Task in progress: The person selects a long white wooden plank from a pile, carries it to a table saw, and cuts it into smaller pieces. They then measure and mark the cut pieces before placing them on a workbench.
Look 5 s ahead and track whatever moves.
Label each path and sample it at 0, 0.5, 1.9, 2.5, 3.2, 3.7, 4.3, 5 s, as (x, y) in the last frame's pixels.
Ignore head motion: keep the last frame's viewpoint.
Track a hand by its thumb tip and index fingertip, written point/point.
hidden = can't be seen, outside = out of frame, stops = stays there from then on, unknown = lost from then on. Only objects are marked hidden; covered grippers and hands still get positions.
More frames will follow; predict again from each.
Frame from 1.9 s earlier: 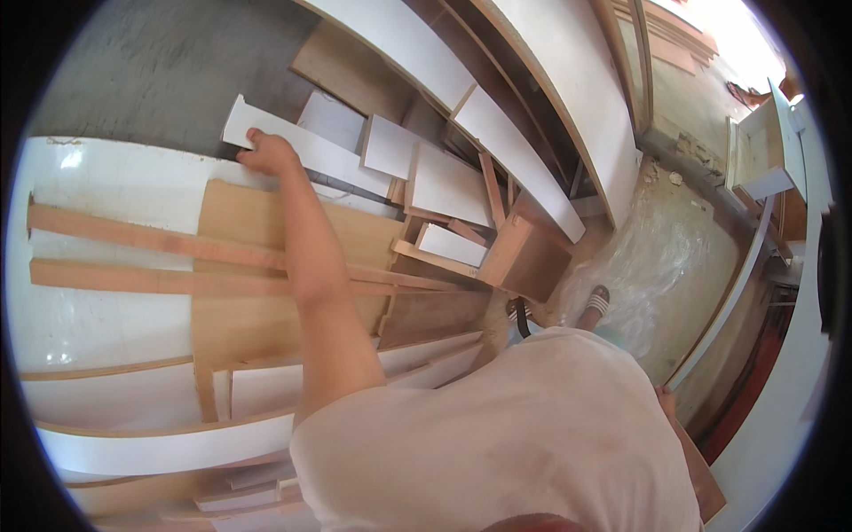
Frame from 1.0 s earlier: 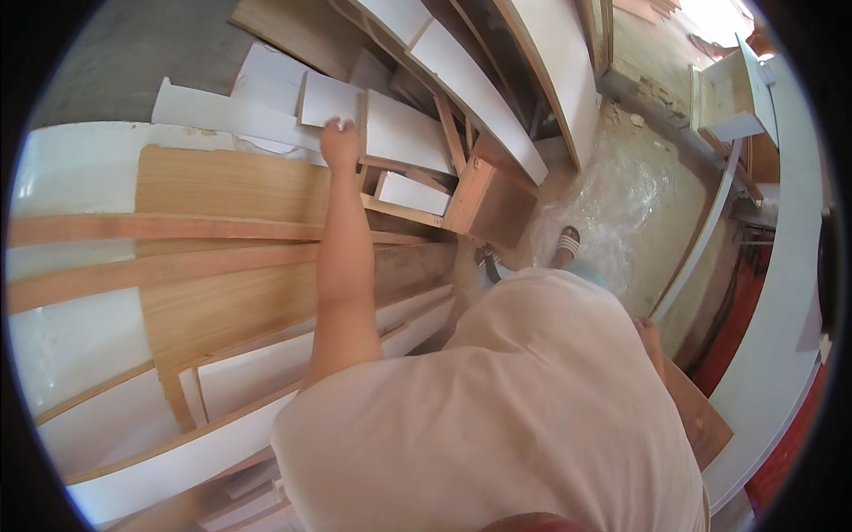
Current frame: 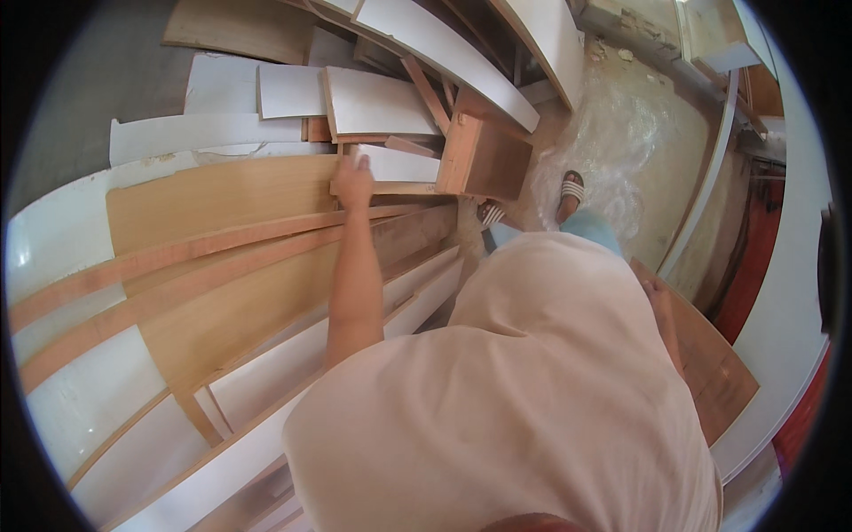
long white plank: (397, 165) (295, 149) (729, 111) (740, 43) hidden hidden hidden hidden
left hand: (366, 157)/(354, 162) (83, 246)/(94, 227) (491, 83)/(481, 61) (586, 43)/(597, 72) outside outside unknown
right hand: (643, 283)/(642, 285) (618, 201)/(620, 198) (807, 177)/(799, 136) unknown

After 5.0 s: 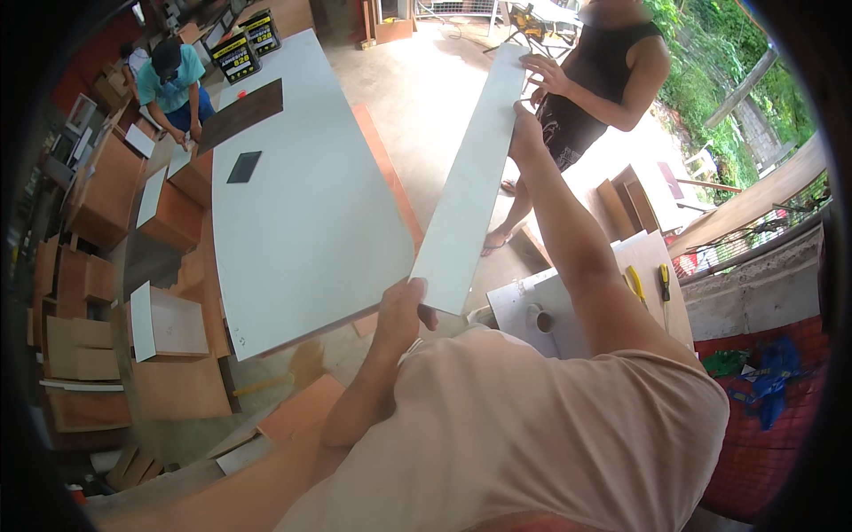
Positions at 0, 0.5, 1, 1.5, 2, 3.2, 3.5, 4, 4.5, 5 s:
long white plank: (477, 173) (445, 162) (433, 170) (427, 179) (430, 180) (439, 173) (438, 172) (442, 170) (441, 169) (423, 196)
left hand: (419, 279)/(435, 288) (342, 242)/(361, 247) (277, 262)/(287, 264) (258, 299)/(268, 304) (270, 314)/(277, 315) (256, 316)/(261, 311) (259, 321)/(264, 316) (278, 323)/(285, 325) (277, 318)/(281, 322) (282, 358)/(291, 360)
right hand: (515, 105)/(498, 104) (497, 131)/(484, 119) (486, 151)/(465, 144) (467, 156)/(448, 149) (458, 157)/(446, 152) (503, 136)/(469, 131) (500, 130)/(464, 130) (500, 132)/(452, 139) (488, 135)/(449, 141) (462, 150)/(437, 144)

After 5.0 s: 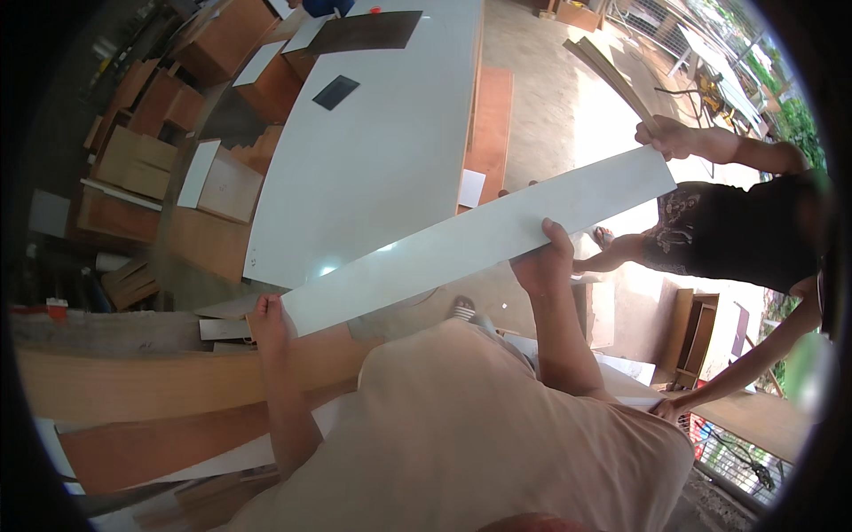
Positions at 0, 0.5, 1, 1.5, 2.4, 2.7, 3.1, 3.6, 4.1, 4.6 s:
long white plank: (486, 237) (453, 258) (404, 285) (381, 297) (352, 325) (351, 331) (387, 324) (424, 303) (442, 302) (434, 305)
left hand: (279, 294)/(286, 299) (276, 330)/(283, 330) (266, 351)/(267, 340) (269, 364)/(267, 344) (301, 384)/(301, 381) (298, 389)/(299, 386) (288, 406)/(287, 403) (275, 392)/(275, 385) (270, 386)/(269, 377) (259, 389)/(263, 380)
right hand: (553, 222)/(537, 190) (509, 236)/(494, 198) (515, 232)/(495, 190) (533, 212)/(513, 177) (440, 224)/(416, 176) (447, 224)/(418, 183) (473, 267)/(415, 248) (487, 288)/(422, 275) (491, 297)/(433, 286) (485, 300)/(422, 278)

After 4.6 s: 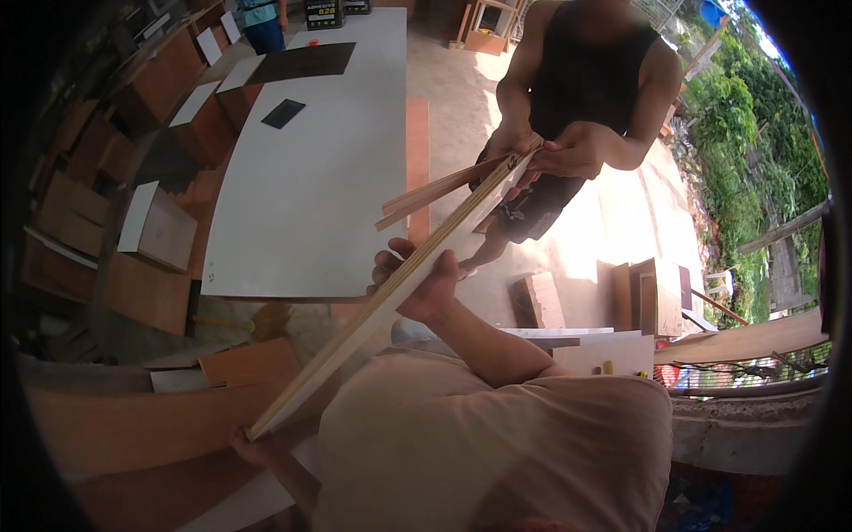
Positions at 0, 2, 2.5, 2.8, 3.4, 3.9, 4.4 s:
long white plank: (402, 286) (412, 173) (489, 129) (529, 91) (543, 31) (565, 22) (579, 37)
left hand: (233, 430)/(234, 421) (229, 276)/(230, 275) (356, 196)/(359, 210) (446, 143)/(444, 160) (510, 67)/(505, 79) (566, 48)/(563, 55) (560, 37)/(558, 46)
right hand: (455, 251)/(395, 241) (476, 142)/(436, 152) (522, 104)/(500, 103) (563, 79)/(542, 66) (568, 29)/(558, 28) (570, 70)/(565, 73) (588, 67)/(590, 71)

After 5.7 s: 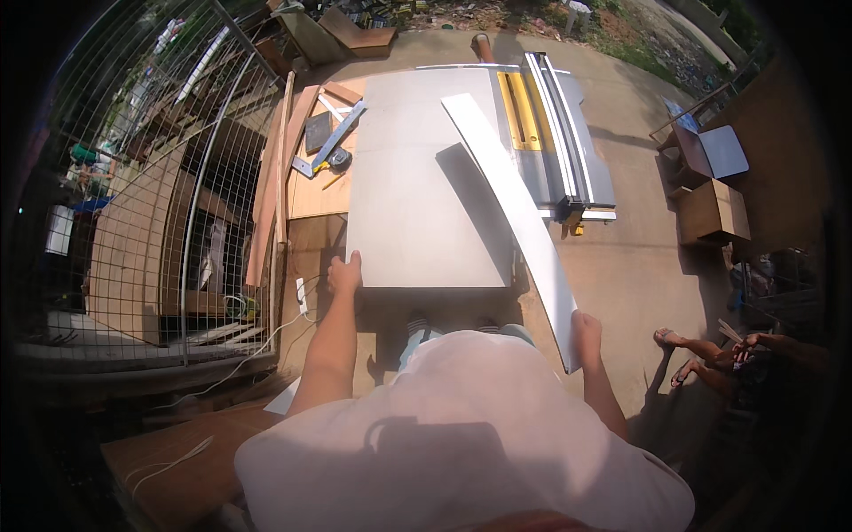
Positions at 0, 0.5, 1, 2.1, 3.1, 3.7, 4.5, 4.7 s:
long white plank: (522, 213) (539, 214) (524, 176) (564, 219) (453, 415) (373, 420) (327, 379) (351, 371)
large white panel with wood back: (429, 180) (442, 176) (429, 179) (382, 305) (450, 457) (408, 450) (370, 455) (355, 463)
left hand: (360, 253)/(341, 258) (384, 228)/(382, 236) (384, 244)/(382, 245) (389, 411)/(381, 401) (459, 493)/(466, 484) (411, 489)/(420, 484) (363, 494)/(370, 492) (350, 499)/(357, 496)
right hand: (575, 315)/(576, 333) (548, 329)/(536, 338) (545, 273)/(534, 281) (565, 295)/(556, 297) (494, 418)/(512, 402) (388, 423)/(400, 413) (350, 385)/(369, 379) (379, 381)/(392, 379)

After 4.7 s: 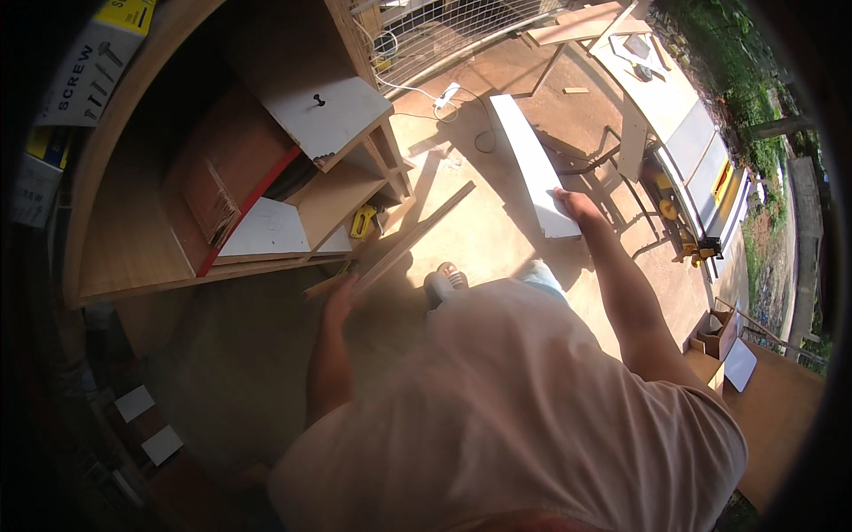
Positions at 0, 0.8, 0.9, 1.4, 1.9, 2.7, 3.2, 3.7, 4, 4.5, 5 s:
long white plank: (534, 162) (607, 238) (615, 226) (664, 178) (694, 110) (665, 72) (671, 86) (671, 108) (682, 165) (663, 234) (672, 242)
large white panel with wood back: (406, 242) (417, 207) (420, 199) (429, 172) hidden hidden hidden hidden hidden hidden hidden
left hand: (357, 275)/(360, 279) (395, 195)/(383, 191) (397, 188)/(385, 183) (398, 172)/(380, 167) (680, 111)/(674, 129) (674, 71)/(656, 74) (678, 86)/(661, 87) (670, 112)/(656, 115) (672, 178)/(667, 186) (652, 248)/(642, 250) (682, 217)/(680, 214)
right hand: (555, 191)/(552, 202) (613, 292)/(610, 301) (622, 297)/(620, 306) (655, 270)/(652, 276) (671, 183)/(666, 189) (627, 166)/(635, 165) (630, 163)/(641, 160) (639, 189)/(624, 185) (635, 244)/(631, 249) (609, 307)/(602, 307) (621, 328)/(614, 324)

